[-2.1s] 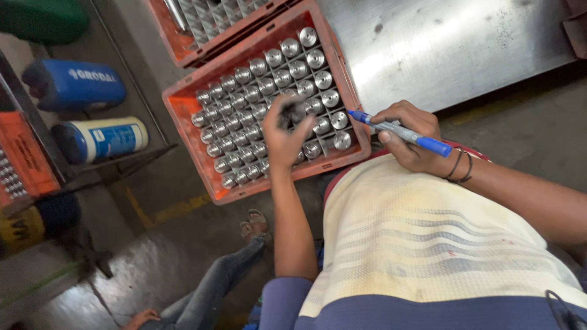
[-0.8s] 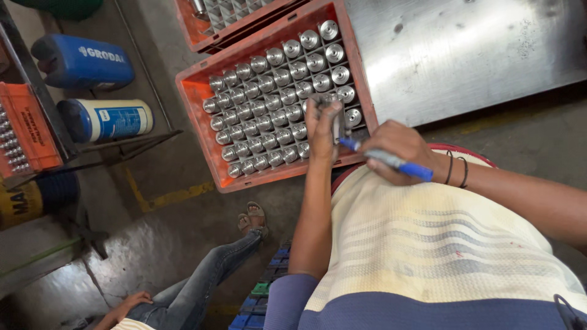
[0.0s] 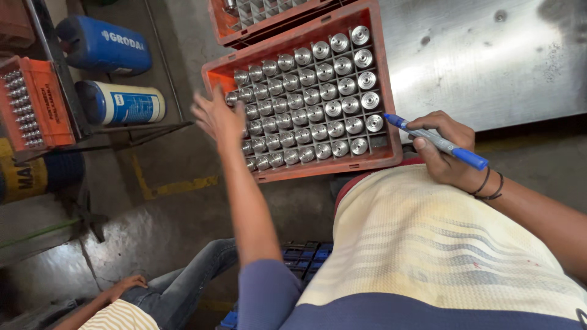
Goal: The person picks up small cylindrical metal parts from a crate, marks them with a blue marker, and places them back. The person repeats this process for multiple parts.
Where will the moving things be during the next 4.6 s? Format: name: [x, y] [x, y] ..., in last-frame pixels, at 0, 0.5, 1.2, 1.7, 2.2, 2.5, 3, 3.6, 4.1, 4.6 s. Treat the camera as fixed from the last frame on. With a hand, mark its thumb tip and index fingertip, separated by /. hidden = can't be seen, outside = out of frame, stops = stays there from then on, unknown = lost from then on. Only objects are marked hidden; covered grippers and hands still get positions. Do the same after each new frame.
blue marker: [436, 141] [437, 131] [415, 65] hidden hidden hidden hidden hidden hidden outside
red-brown crate of metal cylinders: [301, 101] [301, 101] [305, 103] [294, 111] [314, 118] [306, 131] [283, 136] [245, 116] [157, 111] [30, 109]
shiny metal cylinder: [232, 99] [292, 116] hidden hidden hidden hidden hidden hidden hidden hidden
left hand: [243, 102]/[221, 85] [284, 115]/[277, 109] [231, 124]/[218, 116] [234, 112]/[238, 110] [253, 147]/[255, 145] [261, 179]/[261, 178] [216, 132]/[226, 123] [189, 97]/[212, 90] [103, 115]/[111, 112] outside/[8, 144]
right hand: [416, 136]/[413, 125] [419, 126]/[415, 117] [389, 71]/[408, 55] unknown

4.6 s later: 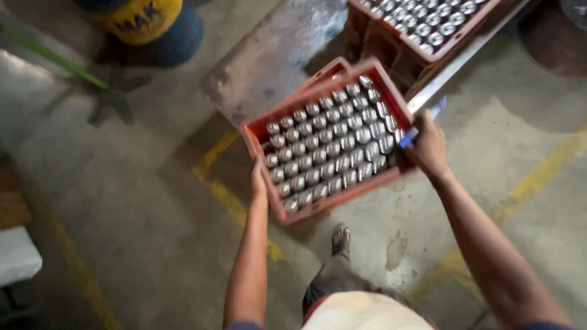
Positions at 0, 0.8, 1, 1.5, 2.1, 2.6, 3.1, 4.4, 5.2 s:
blue marker: [423, 123] [375, 115] [354, 81] [305, 24] [369, 263] outside outside outside outside
red-brown crate of metal cylinders: [328, 142] [310, 126] [295, 102] [263, 54] [252, 43] [252, 43] hidden hidden hidden
bright orange crate of metal cylinders: [326, 75] [337, 169] [321, 146] [286, 94] [275, 90] stops
left hand: [258, 142]/[267, 140] [276, 183]/[268, 174] [263, 158]/[262, 156] [227, 92]/[223, 92] [256, 217]/[249, 215] [351, 232]/[352, 228] outside outside outside
right hand: [398, 129]/[412, 108] [363, 119]/[367, 112] [343, 87]/[345, 80] [294, 34]/[294, 21] [357, 258]/[361, 248] outside outside outside outside

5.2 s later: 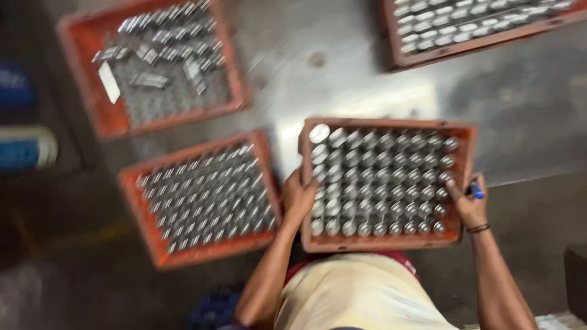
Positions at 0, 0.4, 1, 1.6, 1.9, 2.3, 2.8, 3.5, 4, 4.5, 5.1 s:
blue marker: [476, 190] [381, 185] [288, 191] [279, 192] [280, 193] [285, 193] [288, 183] [235, 260] [198, 298] [172, 314] [201, 278]
red-brown crate of metal cylinders: [385, 185] [283, 195] [203, 205] [193, 200] [200, 196] [205, 199] [206, 194] [201, 202] stops
shiny metal cylinder: hidden hidden hidden hidden hidden hidden hidden [146, 252] [157, 253] [159, 253] hidden
left hand: [320, 179]/[310, 165] [207, 202]/[211, 187] [133, 220]/[139, 204] [126, 208]/[130, 191] [135, 201]/[137, 187] [141, 201]/[143, 188] [134, 201]/[136, 190] [145, 247]/[131, 237] [131, 239]/[161, 232] [150, 245]/[155, 232] [150, 243]/[140, 229]
right hand: [439, 163]/[459, 171] [350, 184]/[365, 173] [262, 187]/[276, 180] [253, 190]/[268, 178] [252, 189]/[265, 175] [258, 187]/[272, 177] [268, 178]/[286, 175] [220, 251]/[222, 238] [186, 286]/[183, 280] [161, 305]/[153, 296] [189, 273]/[184, 263]

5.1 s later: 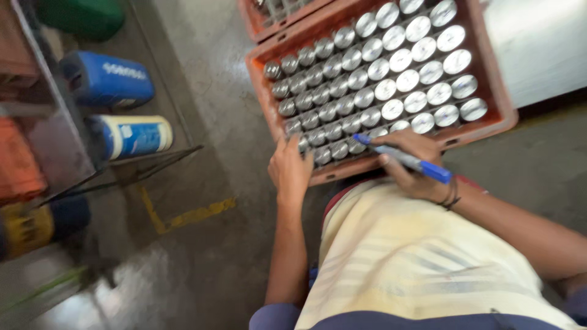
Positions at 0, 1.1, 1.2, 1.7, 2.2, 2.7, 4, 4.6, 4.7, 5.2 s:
blue marker: [402, 158] [404, 153] [396, 167] [381, 182] [402, 158] [411, 153] [401, 183] [434, 160] [442, 159] [424, 172]
shiny metal cylinder: hidden hidden hidden hidden hidden [318, 141] [335, 145] hidden hidden hidden
shiny metal cylinder: hidden hidden hidden hidden hidden hidden hidden [342, 126] [335, 123] [358, 130]
left hand: [310, 151]/[298, 136] [305, 128]/[314, 123] [310, 131]/[316, 123] [324, 131]/[326, 122] [318, 147]/[305, 133] [333, 138]/[319, 135] [336, 131]/[333, 120] [351, 129]/[332, 116] [337, 129]/[333, 111] [350, 112]/[363, 106]
right hand: [384, 155]/[377, 143] [382, 151]/[378, 144] [376, 162]/[371, 155] [364, 174]/[361, 166] [380, 154]/[376, 143] [389, 147]/[385, 136] [381, 178]/[379, 168] [412, 153]/[409, 141] [412, 156]/[409, 145] [393, 173]/[393, 163]

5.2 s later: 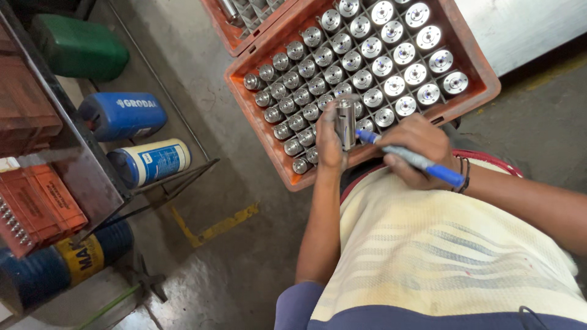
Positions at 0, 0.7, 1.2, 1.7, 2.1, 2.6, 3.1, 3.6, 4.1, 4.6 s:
blue marker: [409, 158] [429, 143] [409, 169] [421, 157] [446, 141] [455, 132] [432, 144] [428, 158] [468, 131] [437, 152]
left hand: [333, 108]/[347, 99] [361, 121]/[338, 109] [335, 100]/[349, 94] [354, 109]/[354, 97] [359, 118]/[342, 103] [380, 105]/[356, 100] [351, 86]/[370, 85] [369, 96]/[374, 89] [400, 93]/[374, 84] [369, 83]/[392, 83]
right hand: [379, 163]/[377, 153] [407, 140]/[404, 126] [392, 159]/[390, 147] [393, 160]/[391, 150] [422, 135]/[420, 122] [432, 126]/[428, 114] [406, 148]/[403, 136] [408, 150]/[407, 141] [446, 124]/[444, 113] [413, 148]/[412, 138]

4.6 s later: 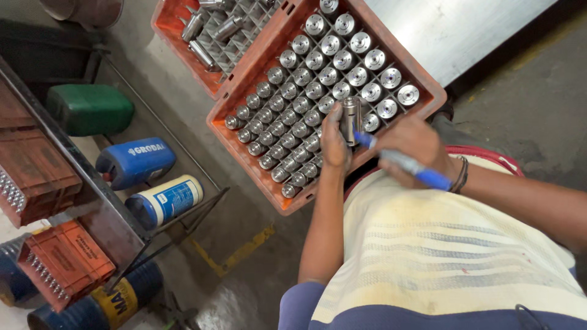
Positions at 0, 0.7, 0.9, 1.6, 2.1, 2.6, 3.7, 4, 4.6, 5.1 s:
blue marker: [402, 161] [434, 142] [433, 141] [410, 161] [428, 150] [424, 147] [402, 167] [403, 167] [425, 154] [416, 149]
shiny metal cylinder: [350, 122] [356, 108] [357, 107] hidden hidden hidden hidden hidden hidden hidden
shiny metal cylinder: [371, 122] [371, 122] [371, 122] [350, 124] [360, 126] [367, 124] stops
shiny metal cylinder: hidden hidden hidden hidden hidden hidden hidden hidden [324, 146] [338, 148]
left hand: [336, 105]/[358, 101] [358, 115]/[345, 104] [378, 124]/[356, 116] [339, 110]/[354, 106] [346, 116]/[352, 111] [351, 140]/[338, 125] [322, 123]/[341, 110] [335, 123]/[341, 117] [339, 139]/[330, 137] [344, 152]/[325, 150]
right hand: [381, 161]/[377, 152] [408, 138]/[405, 127] [410, 136]/[407, 125] [384, 160]/[382, 150] [403, 149]/[400, 138] [399, 145]/[396, 134] [378, 165]/[375, 159] [380, 168]/[373, 161] [402, 150]/[397, 139] [391, 147]/[387, 137]

